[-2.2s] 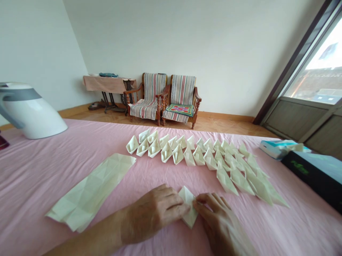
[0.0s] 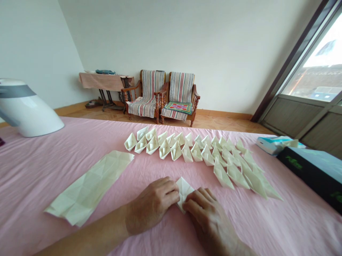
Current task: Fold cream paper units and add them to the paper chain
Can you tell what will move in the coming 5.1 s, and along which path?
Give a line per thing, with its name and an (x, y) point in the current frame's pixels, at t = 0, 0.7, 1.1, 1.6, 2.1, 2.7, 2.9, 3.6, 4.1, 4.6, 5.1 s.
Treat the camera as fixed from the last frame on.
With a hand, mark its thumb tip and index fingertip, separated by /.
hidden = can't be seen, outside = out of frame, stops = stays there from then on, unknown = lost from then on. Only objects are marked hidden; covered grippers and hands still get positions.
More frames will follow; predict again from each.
folded cream paper unit: (183, 193) (183, 193) (185, 191) (182, 193) (183, 195) (177, 192) (177, 192) (179, 194) (181, 194) (182, 194) (182, 201)
left hand: (180, 198)/(179, 207) (181, 203)/(180, 205) (178, 206)/(183, 204) (182, 227)/(187, 202) (180, 244)/(188, 206) (182, 246)/(186, 212) (182, 248)/(186, 213) (174, 245)/(185, 207) (173, 245)/(185, 203) (175, 203)/(179, 201) (175, 204)/(174, 213)
right hand: (186, 206)/(185, 216) (185, 209)/(185, 217) (187, 210)/(181, 216) (198, 208)/(183, 191) (199, 208)/(192, 194) (183, 213)/(174, 192) (182, 208)/(173, 189) (185, 207)/(180, 187) (190, 215)/(186, 193) (192, 208)/(185, 191) (193, 203)/(186, 208)

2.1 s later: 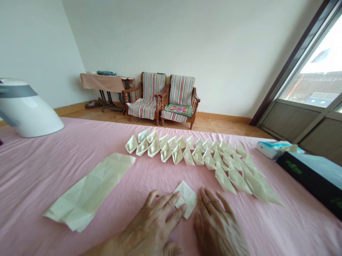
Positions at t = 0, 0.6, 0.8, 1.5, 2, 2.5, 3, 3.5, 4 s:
folded cream paper unit: (186, 199) (180, 197) (179, 197) (181, 198) (184, 199) (184, 198) (184, 206) stops
left hand: (183, 251)/(191, 211) (186, 253)/(189, 217) (186, 255)/(189, 218) (177, 252)/(188, 212) (175, 252)/(187, 207) (178, 208)/(182, 206) (177, 208)/(177, 218) (176, 200)/(171, 205) (174, 200)/(172, 203)
right hand: (202, 214)/(194, 198) (186, 218)/(176, 197) (185, 213)/(175, 194) (188, 212)/(182, 191) (193, 220)/(188, 198) (195, 213)/(188, 196) (195, 208)/(189, 213) (193, 199)/(195, 207) (191, 197)/(194, 205)

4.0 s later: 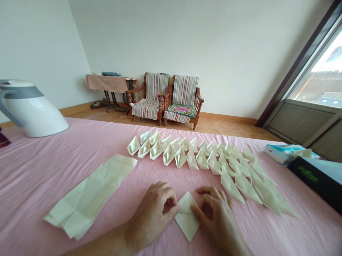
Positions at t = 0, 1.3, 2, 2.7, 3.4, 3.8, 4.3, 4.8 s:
left hand: (177, 207)/(175, 211) (181, 207)/(173, 209) (179, 207)/(174, 207) (184, 209)/(190, 214) (178, 210)/(181, 204) (172, 211)/(190, 209) (181, 231)/(190, 217) (169, 227)/(174, 220)
right hand: (194, 204)/(199, 213) (195, 205)/(199, 215) (197, 205)/(200, 215) (205, 208)/(205, 205) (193, 228)/(184, 217) (197, 231)/(184, 223) (186, 233)/(184, 217) (198, 226)/(196, 216)

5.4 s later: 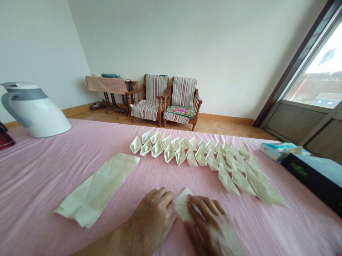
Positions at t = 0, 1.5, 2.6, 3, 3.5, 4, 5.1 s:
folded cream paper unit: (183, 205) (189, 202) (189, 195) (195, 200) (200, 213) (191, 207) (188, 200)
left hand: (174, 214)/(175, 218) (177, 196)/(173, 202) (181, 197)/(184, 205) (184, 209)/(191, 215) (181, 208)/(191, 211) (185, 208)/(182, 215) (179, 203)/(175, 206)
right hand: (191, 216)/(186, 206) (200, 205)/(200, 198) (198, 210)/(194, 194) (205, 210)/(194, 204) (208, 209)/(204, 206) (201, 212)/(192, 205) (199, 200)/(202, 210)

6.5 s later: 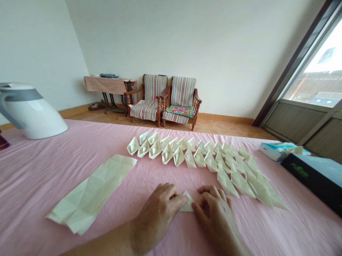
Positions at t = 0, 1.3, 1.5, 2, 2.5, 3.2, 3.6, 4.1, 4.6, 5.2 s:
left hand: (182, 206)/(187, 206) (182, 206)/(194, 202) (182, 205)/(193, 202) (183, 206)/(194, 201) (182, 206)/(193, 202) (182, 205)/(193, 202) (177, 204)/(189, 192) (184, 197)/(187, 187) (184, 208)/(185, 187) (172, 200)/(176, 193)
right hand: (197, 202)/(199, 210) (200, 224)/(185, 213) (200, 228)/(185, 220) (205, 225)/(190, 211) (207, 227)/(196, 208) (204, 223)/(194, 209) (199, 226)/(185, 209) (201, 231)/(188, 211) (204, 229)/(190, 214) (209, 221)/(198, 215)

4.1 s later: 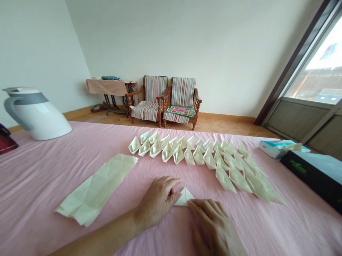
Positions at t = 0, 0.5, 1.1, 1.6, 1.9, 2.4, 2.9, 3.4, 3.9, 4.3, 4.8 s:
left hand: (183, 193)/(186, 183) (183, 203)/(184, 183) (172, 196)/(175, 189) (179, 201)/(176, 200) (183, 201)/(182, 195) (183, 206)/(186, 187) (184, 207)/(188, 185) (180, 203)/(186, 183) (174, 199)/(185, 198) (180, 201)/(190, 207) (183, 210)/(190, 215)
right hand: (199, 223)/(186, 205) (201, 221)/(188, 208) (206, 214)/(196, 209) (199, 207)/(194, 204) (193, 206)/(187, 209) (189, 201)/(189, 201) (189, 201)/(188, 199) (191, 198)/(191, 200) (197, 205)/(189, 200) (197, 208)/(184, 207) (195, 211)/(184, 207)

